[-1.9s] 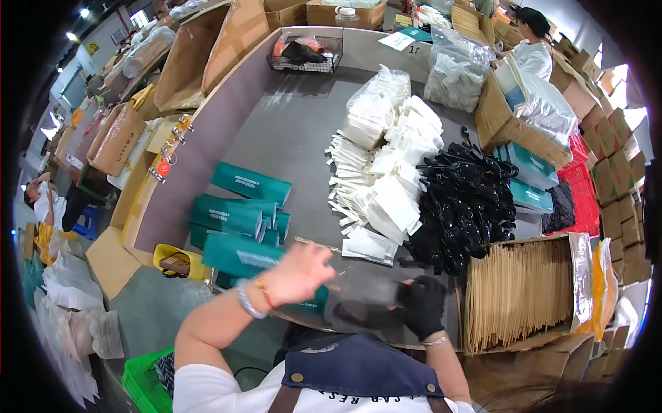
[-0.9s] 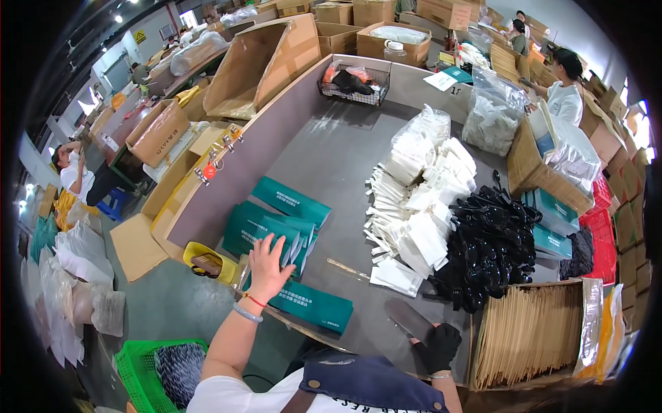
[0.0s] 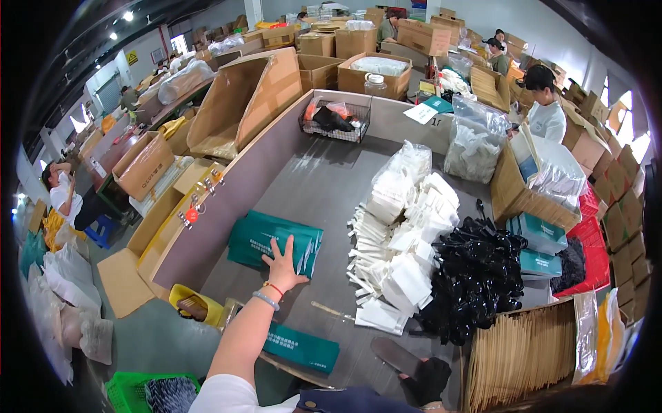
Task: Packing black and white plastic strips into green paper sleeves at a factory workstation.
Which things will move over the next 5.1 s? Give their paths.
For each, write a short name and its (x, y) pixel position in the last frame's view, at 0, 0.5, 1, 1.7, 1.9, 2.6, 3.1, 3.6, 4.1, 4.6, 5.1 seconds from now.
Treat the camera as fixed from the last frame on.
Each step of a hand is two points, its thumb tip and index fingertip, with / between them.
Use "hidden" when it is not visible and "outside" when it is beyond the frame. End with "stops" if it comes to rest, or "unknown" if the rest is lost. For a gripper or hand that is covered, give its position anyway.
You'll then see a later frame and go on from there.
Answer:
flat metal guide blade: (397, 357) (394, 361) (381, 362) (351, 364) (367, 366) stops
pile of green paper sleeves: (275, 243) (328, 165) stops
white napkin packet: hidden hidden hidden hidden hidden hidden hidden (386, 331) (374, 358) (363, 367) (367, 366)
pair of wooden chopsticks: hidden hidden hidden hidden hidden hidden hidden (544, 344) (467, 312) (430, 269) (438, 270)
left hand: (305, 282)/(286, 236) (341, 242)/(334, 219) (325, 352)/(319, 337) (335, 363)/(317, 330) (343, 344)/(338, 314) (332, 310)/(341, 300) (330, 310)/(330, 309) (370, 332)/(375, 322) (359, 364)/(363, 354) (347, 366)/(347, 365) (352, 371)/(353, 369)
right hand: (400, 378)/(421, 364) (401, 379)/(421, 369) (392, 384)/(412, 365) (357, 379)/(369, 358) (356, 353)/(364, 332) (426, 350)/(436, 338) (522, 366)/(527, 366) (527, 369)/(527, 369) (460, 335)/(464, 335) (441, 288)/(452, 291) (444, 289)/(456, 290)

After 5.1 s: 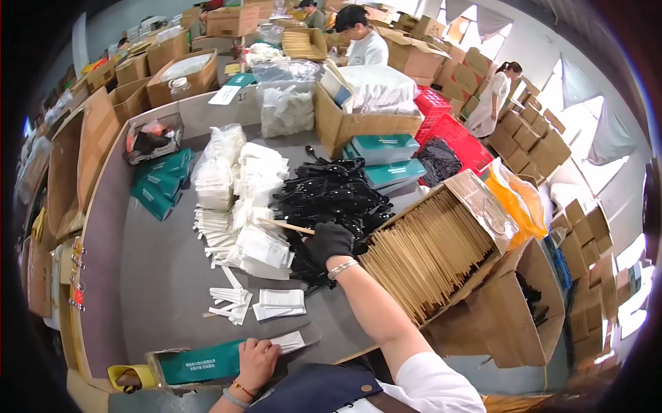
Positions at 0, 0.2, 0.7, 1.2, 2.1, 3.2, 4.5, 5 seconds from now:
flat metal guide blade: (300, 338) (300, 338) (300, 338) (300, 338) (284, 352) (291, 339) stops
green paper sleeve: (207, 363) (207, 363) (207, 363) (207, 363) (212, 362) (153, 313) stops
pair of wooden chopsticks: (290, 226) (285, 221) (292, 226) (310, 295) (278, 350) hidden hidden hidden
black plastic spoon: hidden hidden hidden (305, 317) (277, 339) hidden hidden hidden
left hand: (278, 354)/(277, 352) (278, 358)/(278, 354) (278, 367)/(279, 353) (279, 373)/(276, 354) (272, 367)/(261, 339) (254, 355)/(226, 332) (269, 310)/(267, 307) (271, 307)/(269, 304)
right hand: (306, 239)/(318, 235) (304, 240)/(315, 235) (317, 241)/(324, 239) (330, 311)/(330, 312) (297, 350)/(285, 341) (313, 348)/(309, 322) (436, 263)/(440, 262) (372, 255)/(369, 248)

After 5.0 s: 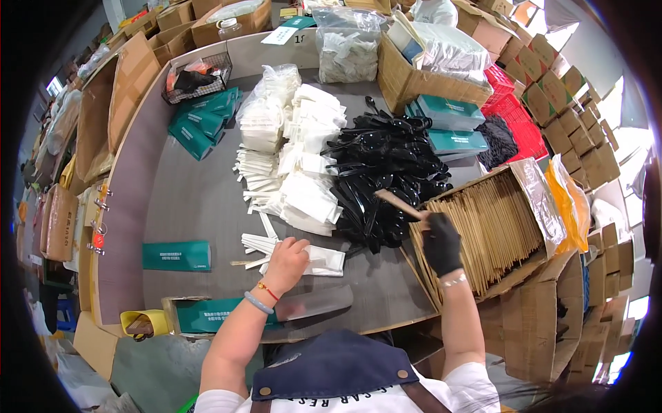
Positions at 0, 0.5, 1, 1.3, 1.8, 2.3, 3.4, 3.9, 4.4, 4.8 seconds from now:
flat metal guide blade: (314, 303) (314, 303) (314, 303) (314, 303) (314, 303) (314, 303) (322, 303) (323, 297) (297, 307) (317, 301)
green paper sleeve: (219, 315) (219, 315) (219, 315) (219, 315) (219, 315) (227, 316) (244, 315) (180, 265) stops
white napkin packet: (323, 259) (322, 262) (320, 303) (315, 303) (312, 311) (299, 307) hidden hidden hidden hidden
pair of wooden chopsticks: (401, 205) (369, 221) (367, 211) (320, 240) (297, 297) (316, 310) hidden hidden hidden hidden
left hand: (307, 262)/(305, 259) (307, 269)/(305, 267) (299, 311)/(296, 308) (298, 309)/(296, 305) (295, 327)/(299, 316) (277, 329)/(270, 297) (298, 316)/(304, 307) (275, 307)/(251, 281) (280, 306)/(255, 280) (260, 264)/(259, 264)
right hand: (426, 226)/(424, 218) (383, 218)/(375, 213) (381, 209)/(374, 201) (335, 243)/(337, 235) (322, 298)/(320, 289) (347, 309)/(330, 298) (322, 317)/(321, 290) (344, 313)/(348, 285) (304, 321)/(301, 293) (456, 254)/(464, 247)

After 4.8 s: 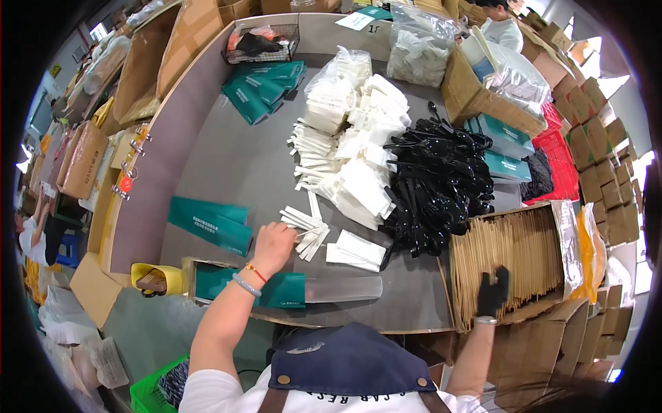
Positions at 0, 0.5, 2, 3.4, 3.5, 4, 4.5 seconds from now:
flat metal guide blade: (342, 289) (342, 289) (342, 289) (365, 268) (360, 274) (338, 295) (341, 288)
green paper sleeve: (259, 289) (259, 289) (241, 287) (219, 226) (213, 219) (205, 213) (205, 213)
green paper sleeve: hidden hidden hidden (261, 289) (261, 289) (246, 289) (240, 285)
white napkin packet: (360, 248) (359, 249) (321, 292) hidden hidden hidden hidden
left hand: (295, 241)/(294, 240) (345, 255)/(349, 241) (298, 308)/(299, 279) (274, 251)/(280, 237) (272, 256)/(275, 239) (309, 293)/(283, 262) (300, 229)/(300, 224)
right hand: (483, 272)/(492, 268) (510, 277)/(514, 276) (370, 296)/(363, 283) (384, 293)/(393, 265) (381, 297)/(389, 269) (359, 309)/(363, 282) (427, 267)/(431, 253)

